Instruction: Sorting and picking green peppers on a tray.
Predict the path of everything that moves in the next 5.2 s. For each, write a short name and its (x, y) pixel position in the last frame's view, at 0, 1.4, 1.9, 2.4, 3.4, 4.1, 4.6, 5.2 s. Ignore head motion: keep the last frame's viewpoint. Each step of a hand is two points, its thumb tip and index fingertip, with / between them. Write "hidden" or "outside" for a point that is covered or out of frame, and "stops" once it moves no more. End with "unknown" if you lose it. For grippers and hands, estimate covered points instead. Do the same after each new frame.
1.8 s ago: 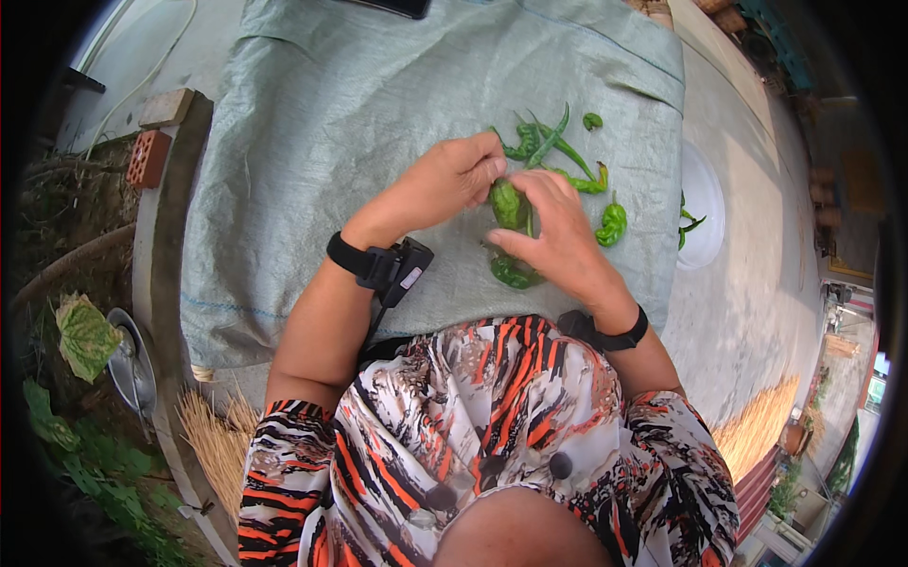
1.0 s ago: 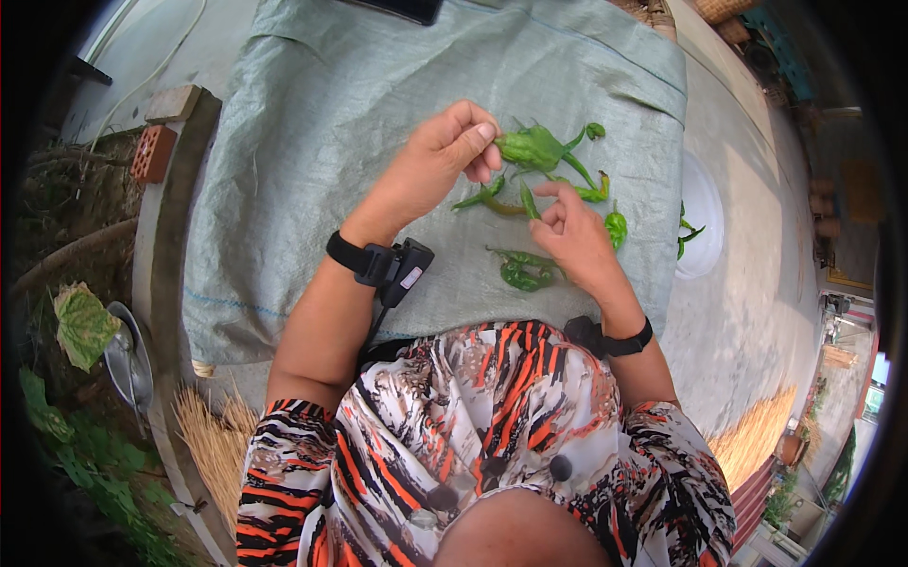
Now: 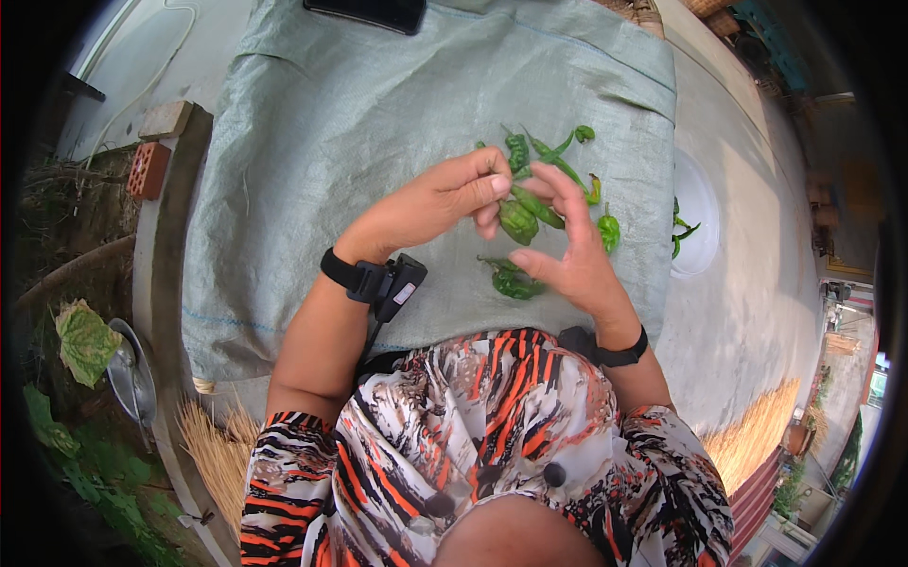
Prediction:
olive green slender pepper: hidden (513, 188) (624, 158) hidden hidden hidden hidden hidden
small thin dark green pepper: hidden hidden (469, 203) (503, 198) (616, 182) hidden hidden hidden
tiny round green pepper: (585, 133) (585, 133) (585, 133) (585, 133) (585, 133) (580, 131) (554, 154) (506, 202)
left hand: (510, 182)/(502, 201) (494, 182)/(485, 198) (458, 216)/(458, 200) (481, 193)/(474, 193) (496, 197)/(497, 205) (478, 219)/(480, 211) (496, 202)/(490, 198) (493, 204)/(481, 204)
right hand: (516, 247)/(530, 176) (507, 207)/(503, 179) (612, 182)/(617, 164) (610, 201)/(610, 179) (635, 178)/(619, 172) (594, 160)/(590, 134) (552, 169)/(554, 150) (505, 201)/(505, 194)

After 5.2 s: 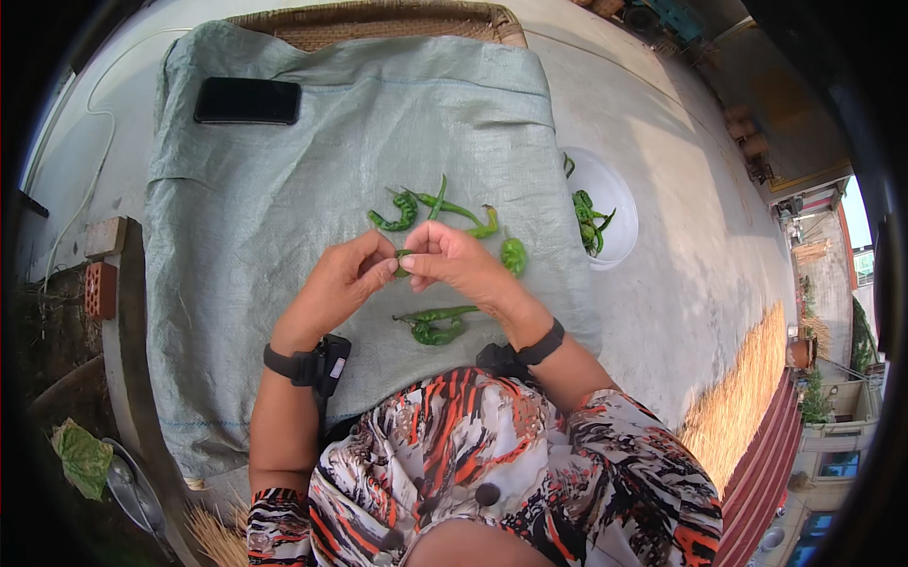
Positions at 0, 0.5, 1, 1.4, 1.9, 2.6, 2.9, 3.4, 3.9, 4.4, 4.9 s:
tiny round green pepper: (403, 262) (418, 262) (431, 266) (602, 188) hidden hidden hidden hidden hidden hidden hidden
thin straight green pepper: (438, 200) (438, 200) (438, 200) (438, 200) (434, 239) (471, 222) (597, 172) hidden hidden hidden hidden
long tapered green pepper: (451, 207) (451, 207) (451, 207) (451, 207) (451, 207) (451, 207) (451, 207) (443, 203) (404, 241) (572, 177) hidden
left hand: (395, 266)/(387, 268) (391, 270)/(394, 272) (400, 273)/(405, 272) (378, 268)/(381, 255) (395, 281)/(393, 263) (416, 256)/(426, 250) (395, 259)/(396, 238) (392, 268)/(394, 250) (370, 229)/(387, 249) (368, 231)/(379, 232) (380, 241)/(383, 237)
right hand: (405, 260)/(406, 253) (474, 245)/(477, 235) (422, 281)/(414, 257) (591, 186)/(596, 164) (456, 226)/(437, 221) (502, 214)/(482, 201) (610, 180)/(603, 162) (461, 213)/(457, 196) (428, 251)/(421, 233) (575, 184)/(574, 161) (412, 213)/(414, 187)

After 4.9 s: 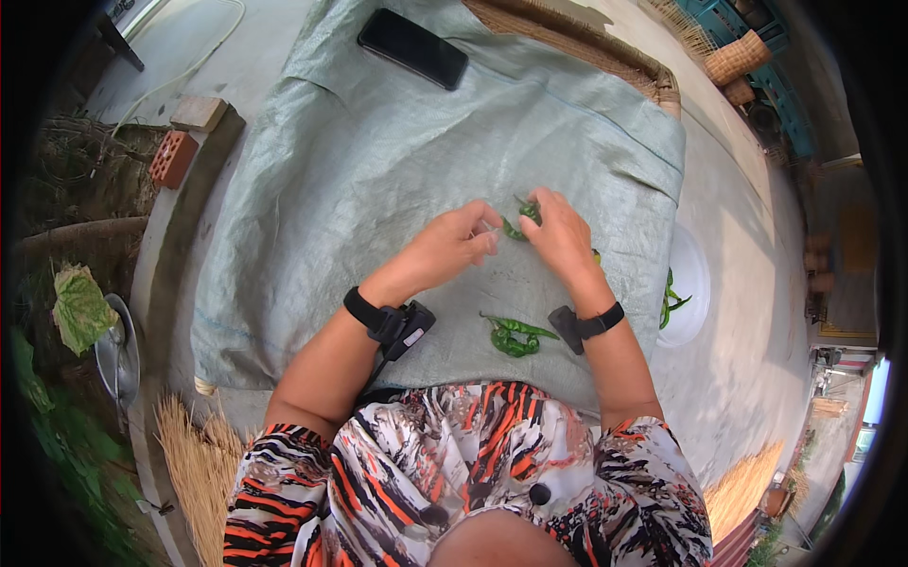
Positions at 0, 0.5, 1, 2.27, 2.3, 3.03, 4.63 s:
curled dark green pepper: (525, 220) (497, 249) (654, 251) hidden hidden hidden hidden
wrinkled yellow-green pepper: (574, 267) (574, 267) (574, 267) (520, 269) (524, 268) hidden hidden
left hand: (496, 237)/(497, 234) (496, 217)/(496, 224) (500, 237)/(505, 232) (500, 262)/(492, 271) (502, 262)/(496, 273) (489, 274)/(489, 269) (502, 267)/(501, 266)
right hand: (524, 222)/(535, 199) (503, 253)/(506, 221) (662, 258)/(670, 232) (517, 284)/(519, 259) (519, 284)/(521, 259) (580, 297)/(596, 280) (516, 346)/(513, 302)

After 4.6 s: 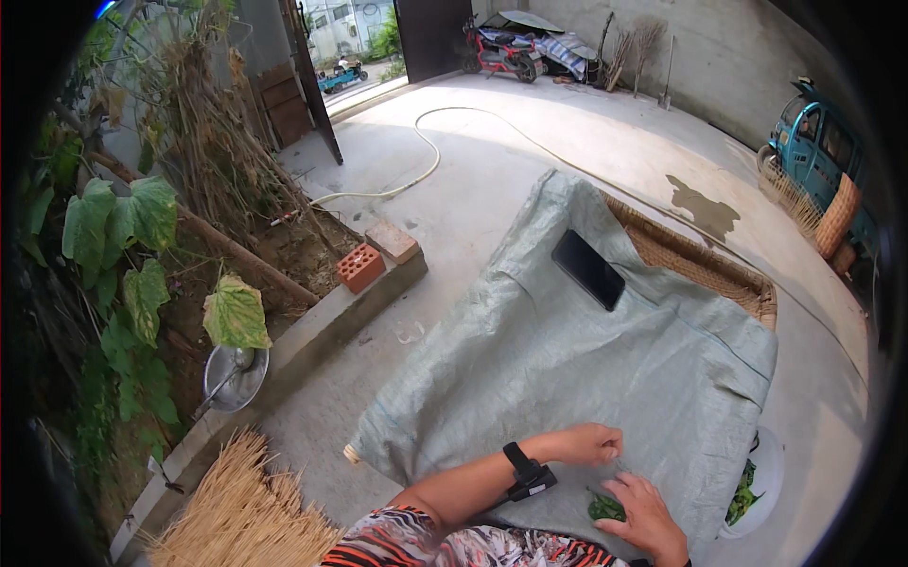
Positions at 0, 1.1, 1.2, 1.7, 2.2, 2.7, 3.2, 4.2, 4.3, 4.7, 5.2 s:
white plastic bucket: (755, 482) (755, 482) (755, 482) (755, 482) (755, 482) (755, 482) (753, 490) (811, 452) (796, 451) (723, 441) (676, 440)
pair of green peppers, straight and curled: (607, 507) (624, 448) (629, 450) (632, 435) (614, 442) hidden hidden hidden hidden hidden hidden
heap of green peppers: (741, 493) (741, 493) (741, 493) (741, 493) (741, 493) (741, 493) (739, 496) (804, 459) (788, 460) (702, 431) hidden
left hand: (614, 457)/(613, 457) (623, 435)/(619, 434) (623, 434)/(614, 437) (625, 415)/(620, 418) (614, 422)/(608, 424) (603, 436)/(603, 434) (599, 444)/(603, 437) (606, 444)/(610, 438) (611, 445)/(616, 438) (628, 441)/(632, 436) (637, 418)/(650, 389)
right hand: (603, 519)/(614, 484) (614, 452)/(623, 430) (620, 451)/(630, 428) (621, 441)/(625, 423) (604, 455)/(633, 404) (751, 472)/(777, 445) (758, 513)/(754, 517) unknown

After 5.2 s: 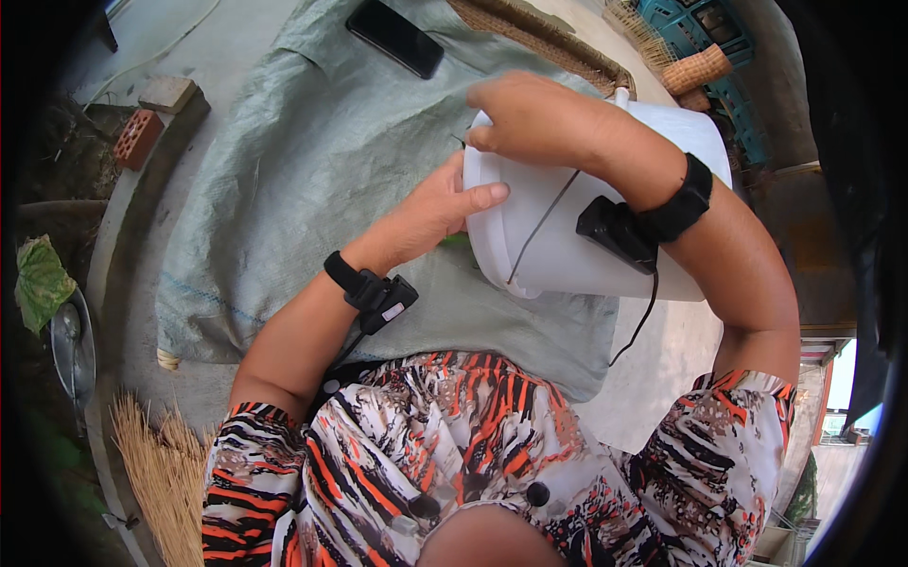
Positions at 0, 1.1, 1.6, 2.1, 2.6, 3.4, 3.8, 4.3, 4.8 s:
white plastic bucket: (589, 206) (554, 172) (645, 138) (601, 108) (664, 57) (740, 168) (676, 269) (625, 284) (631, 285)
left hand: (509, 186)/(511, 156) (431, 127)/(437, 132) (445, 145)/(458, 71) (444, 120)/(474, 75) (431, 85)/(507, 96) (429, 129)/(441, 121) (471, 170)/(478, 160) (467, 180)/(474, 173) (484, 239)/(503, 208)
right hand: (475, 136)/(480, 113) (700, 210)/(667, 188) (795, 246)/(777, 217) (636, 302)/(712, 315) (571, 178)/(622, 152) (774, 243)/(767, 233) (705, 308)/(699, 304) (648, 309)/(628, 322) (643, 314)/(630, 322)

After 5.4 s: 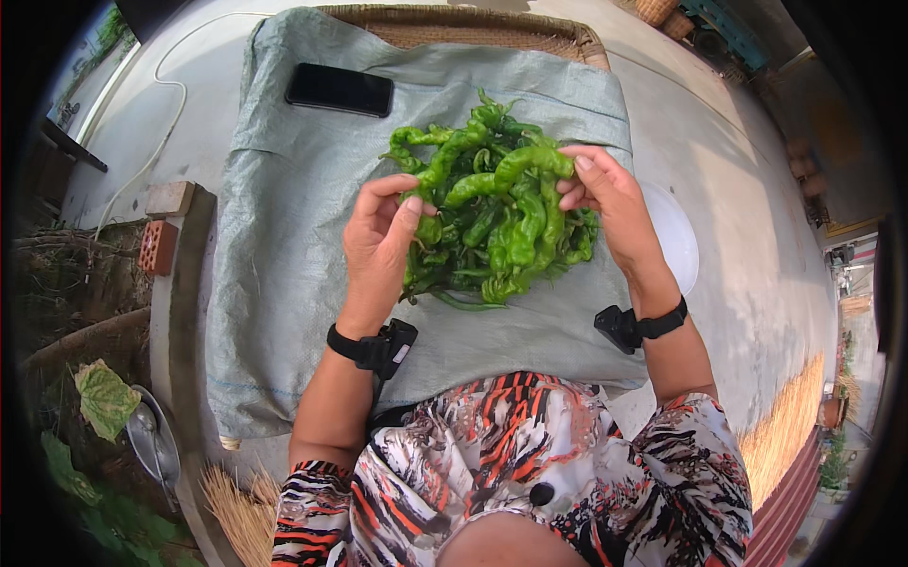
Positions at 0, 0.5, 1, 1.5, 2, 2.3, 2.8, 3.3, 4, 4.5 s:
large long light green pepper: (511, 169) (480, 216) (614, 104) (678, 201) hidden hidden hidden hidden hidden hidden
long twisted light green pepper: (404, 146) (404, 146) (404, 146) (399, 166) (405, 178) (411, 171) (548, 129) (649, 230) hidden hidden
long bumpy green pepper: hidden hidden hidden hidden hidden hidden (401, 218) (404, 211) (417, 201) (455, 214)
left hand: (423, 206)/(419, 183) (449, 233)/(438, 182) (402, 213)/(382, 177) (408, 231)/(394, 187) (434, 230)/(419, 200) (447, 233)/(431, 200) (407, 205)/(398, 181) (412, 231)/(389, 219) (409, 198)/(414, 172) (447, 225)/(460, 197)
right hand: (581, 160)/(558, 156) (571, 172)/(532, 162) (719, 190)/(700, 155) (698, 218)/(699, 214) (559, 206)/(547, 190) (506, 226)/(496, 221) (594, 209)/(581, 192) (685, 228)/(676, 214) (459, 262)/(449, 251) (548, 159)/(518, 152)

